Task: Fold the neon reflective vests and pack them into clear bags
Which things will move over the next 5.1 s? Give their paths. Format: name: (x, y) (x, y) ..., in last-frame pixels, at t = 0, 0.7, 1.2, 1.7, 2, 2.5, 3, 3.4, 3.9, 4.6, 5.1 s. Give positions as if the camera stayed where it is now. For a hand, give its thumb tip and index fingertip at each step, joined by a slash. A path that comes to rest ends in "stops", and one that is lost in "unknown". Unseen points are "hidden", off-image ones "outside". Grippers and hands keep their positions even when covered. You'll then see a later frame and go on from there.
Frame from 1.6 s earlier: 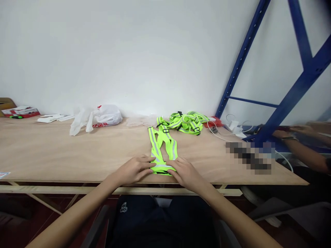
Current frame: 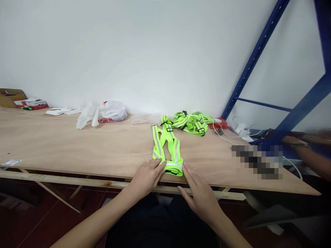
left hand: (164, 171)/(167, 163) (169, 177)/(176, 161) (162, 180)/(166, 162) (154, 170)/(159, 165) (151, 172)/(156, 165) (149, 169)/(151, 162) (160, 177)/(167, 161) (162, 182)/(168, 169) (166, 180)/(166, 172) (166, 180)/(165, 170) (162, 179)/(163, 172)
right hand: (180, 185)/(182, 164) (171, 182)/(164, 165) (171, 181)/(165, 166) (170, 180)/(164, 166) (170, 180)/(164, 167) (170, 180)/(164, 167) (170, 180)/(165, 164) (171, 180)/(165, 170) (173, 177)/(166, 168) (171, 181)/(164, 170) (175, 179)/(165, 171)

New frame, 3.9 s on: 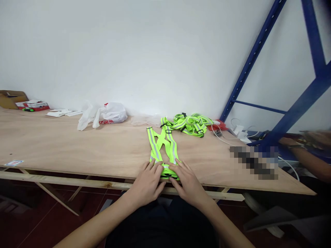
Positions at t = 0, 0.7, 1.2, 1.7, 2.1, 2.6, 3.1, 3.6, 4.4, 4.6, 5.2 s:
neon reflective vest: (163, 152) (163, 153) (164, 153) (164, 151) (165, 152) (167, 156) (169, 155) (168, 153) (169, 162) (169, 166) (169, 158)
left hand: (165, 180)/(165, 172) (166, 180)/(165, 170) (161, 179)/(162, 172) (161, 159)/(159, 165) (162, 157)/(160, 159) (165, 181)/(163, 172) (164, 165)/(161, 169) (164, 155)/(162, 155) (166, 174)/(169, 164) (165, 187)/(168, 168) (169, 158)/(163, 161)
right hand: (172, 177)/(166, 168) (170, 181)/(164, 170) (174, 179)/(165, 171) (172, 162)/(167, 159) (171, 161)/(168, 157) (173, 181)/(169, 171) (176, 168)/(173, 164) (175, 158)/(172, 156) (172, 184)/(171, 163) (173, 187)/(170, 171) (174, 158)/(173, 163)

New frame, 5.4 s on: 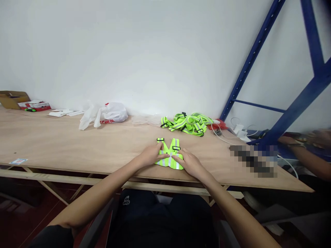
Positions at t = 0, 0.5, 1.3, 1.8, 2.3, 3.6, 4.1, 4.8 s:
neon reflective vest: (170, 156) (170, 158) (170, 161) (169, 157) (169, 157) (170, 166) (168, 165) (167, 165)
left hand: (169, 155)/(163, 152) (168, 166)/(166, 154) (165, 166)/(163, 164) (165, 148)/(160, 143) (164, 148)/(163, 148) (166, 174)/(171, 162) (167, 173)/(168, 158) (139, 131)/(139, 124)
right hand: (173, 155)/(176, 157) (175, 163)/(173, 154) (173, 170)/(174, 166) (172, 151)/(177, 149) (172, 150)/(177, 154) (167, 170)/(169, 154) (168, 172)/(164, 156) (169, 171)/(166, 156)

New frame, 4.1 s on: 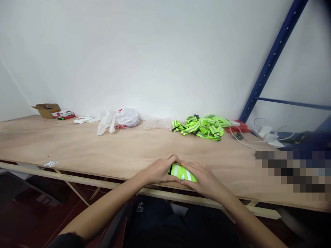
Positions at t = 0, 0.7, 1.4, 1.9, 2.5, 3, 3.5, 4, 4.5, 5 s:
neon reflective vest: (182, 173) (181, 172) (188, 172) (207, 165) (209, 164) (203, 169) (204, 171) (205, 171) (197, 168) (188, 163)
clear plastic bag: hidden (150, 125) (154, 132) (174, 147) (175, 153) (184, 158) (186, 161) (187, 161) (189, 163) (189, 165)
left hand: (181, 183)/(181, 165) (151, 135)/(150, 129) (158, 141)/(159, 134) (179, 163)/(183, 137) (186, 167)/(192, 142) (200, 180)/(207, 156) (203, 181)/(207, 161) (203, 183)/(208, 160) (205, 188)/(216, 164) (206, 190)/(216, 167)
right hand: (182, 181)/(177, 163) (183, 180)/(179, 163) (189, 177)/(185, 161) (209, 169)/(206, 156) (210, 169)/(208, 155) (203, 173)/(202, 159) (207, 176)/(205, 160) (213, 181)/(208, 165) (207, 175)/(207, 169) (206, 177)/(201, 179)

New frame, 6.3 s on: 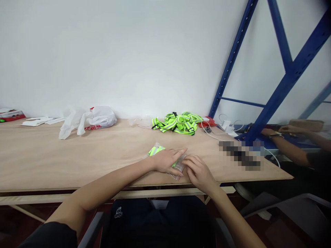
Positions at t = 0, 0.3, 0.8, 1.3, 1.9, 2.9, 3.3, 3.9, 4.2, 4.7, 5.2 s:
neon reflective vest: (162, 154) (167, 157) (166, 157) (166, 162) (166, 162) (164, 159) (165, 160) stops
left hand: (183, 178)/(188, 148) (172, 175)/(180, 153) (174, 180)/(180, 158) (177, 162)/(181, 160) (175, 162)/(180, 160) (165, 198)/(168, 180) (159, 185)/(165, 177) (156, 179)/(159, 177) (153, 177)/(158, 175) (153, 178)/(157, 178) (154, 177)/(156, 179)
right hand: (188, 167)/(179, 165) (185, 169)/(175, 168) (181, 168)/(174, 168) (191, 170)/(182, 165) (185, 166)/(179, 163) (185, 183)/(179, 178) (185, 182)/(179, 179) (188, 179)/(180, 176) (190, 178)/(183, 177) (191, 178)/(184, 178) (188, 179)/(181, 178)

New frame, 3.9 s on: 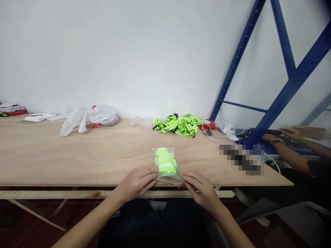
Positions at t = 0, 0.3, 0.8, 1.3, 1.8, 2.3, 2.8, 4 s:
left hand: (156, 180)/(160, 178) (154, 178)/(158, 176) (153, 178)/(157, 179) (155, 178)/(157, 179) (155, 179)/(159, 179) (157, 178)/(160, 182) (166, 180)/(169, 181) (159, 180)/(161, 181)
right hand: (188, 181)/(180, 178) (190, 180)/(183, 179) (191, 181)/(184, 180) (188, 181)/(181, 180) (184, 180)/(179, 179) (182, 180)/(177, 179) (174, 182)/(169, 182) (179, 182)/(174, 183)

